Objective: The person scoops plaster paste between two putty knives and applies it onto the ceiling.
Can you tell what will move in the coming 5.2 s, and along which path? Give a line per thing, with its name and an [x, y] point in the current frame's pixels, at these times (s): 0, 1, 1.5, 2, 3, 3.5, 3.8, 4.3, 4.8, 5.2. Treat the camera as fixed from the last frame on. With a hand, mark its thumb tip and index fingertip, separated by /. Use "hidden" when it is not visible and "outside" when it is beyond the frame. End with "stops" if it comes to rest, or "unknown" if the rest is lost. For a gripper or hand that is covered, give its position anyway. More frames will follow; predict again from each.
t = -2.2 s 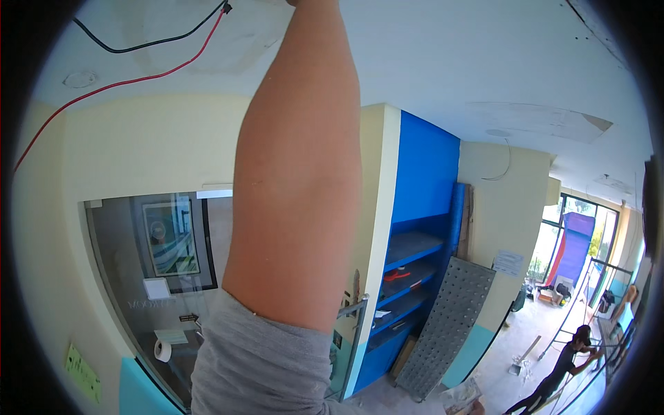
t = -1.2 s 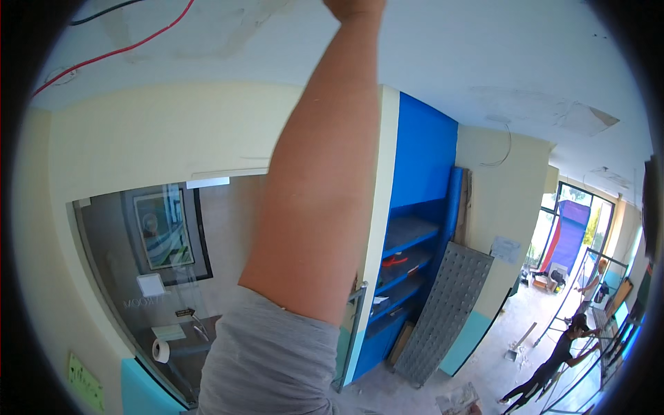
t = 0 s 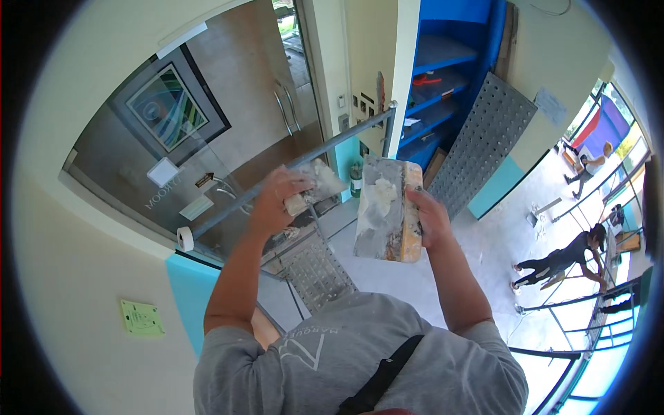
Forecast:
putty knife with plaster-covered handle: [314, 186] [281, 119] hidden hidden hidden hidden hidden hidden [321, 163] [348, 203]
wide putty knife with orange wooden handle: [389, 210] [436, 190] [431, 197] [425, 201] [427, 209] [431, 212] [430, 210] [421, 213] [388, 185] [394, 197]
left hand: [303, 204]/[312, 188] [286, 126]/[287, 116] unknown
right hand: [412, 187]/[398, 185] [456, 185]/[447, 179] [452, 191]/[441, 186] [446, 195]/[435, 188] [447, 204]/[438, 197] [453, 210]/[445, 206] [451, 210]/[444, 206] [442, 209]/[434, 204] [415, 178]/[402, 173] [417, 182]/[407, 178]

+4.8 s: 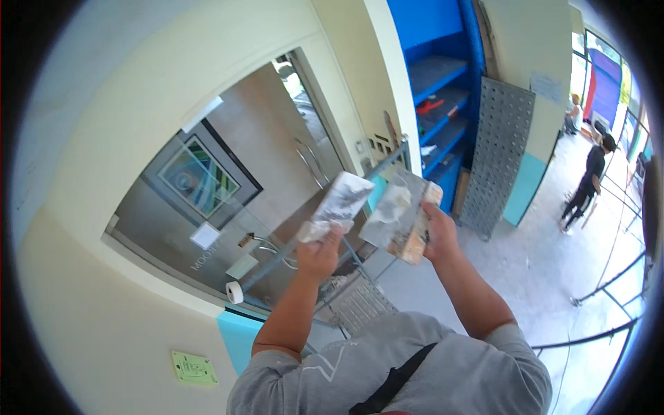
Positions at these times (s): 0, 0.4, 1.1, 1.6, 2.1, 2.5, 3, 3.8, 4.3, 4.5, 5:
putty knife with plaster-covered handle: [336, 206] [369, 237] [319, 225] [90, 221] hidden hidden hidden hidden hidden hidden hidden
wide putty knife with orange wooden handle: [403, 215] [410, 224] [384, 200] [346, 241] [342, 246] [355, 249] [364, 250] [376, 247] [385, 247] [386, 245] [377, 248]
left hand: [336, 231]/[334, 216] [354, 257]/[361, 235] [321, 253]/[328, 236] [104, 237]/[89, 234] unknown
right hand: [424, 202]/[414, 201] [426, 205]/[418, 205] [394, 197]/[395, 187] [354, 231]/[356, 218] [350, 235]/[352, 223] [362, 237]/[365, 227] [373, 237]/[376, 228] [386, 235]/[388, 227] [395, 238]/[398, 231] [397, 239]/[401, 233] [388, 237]/[387, 232]

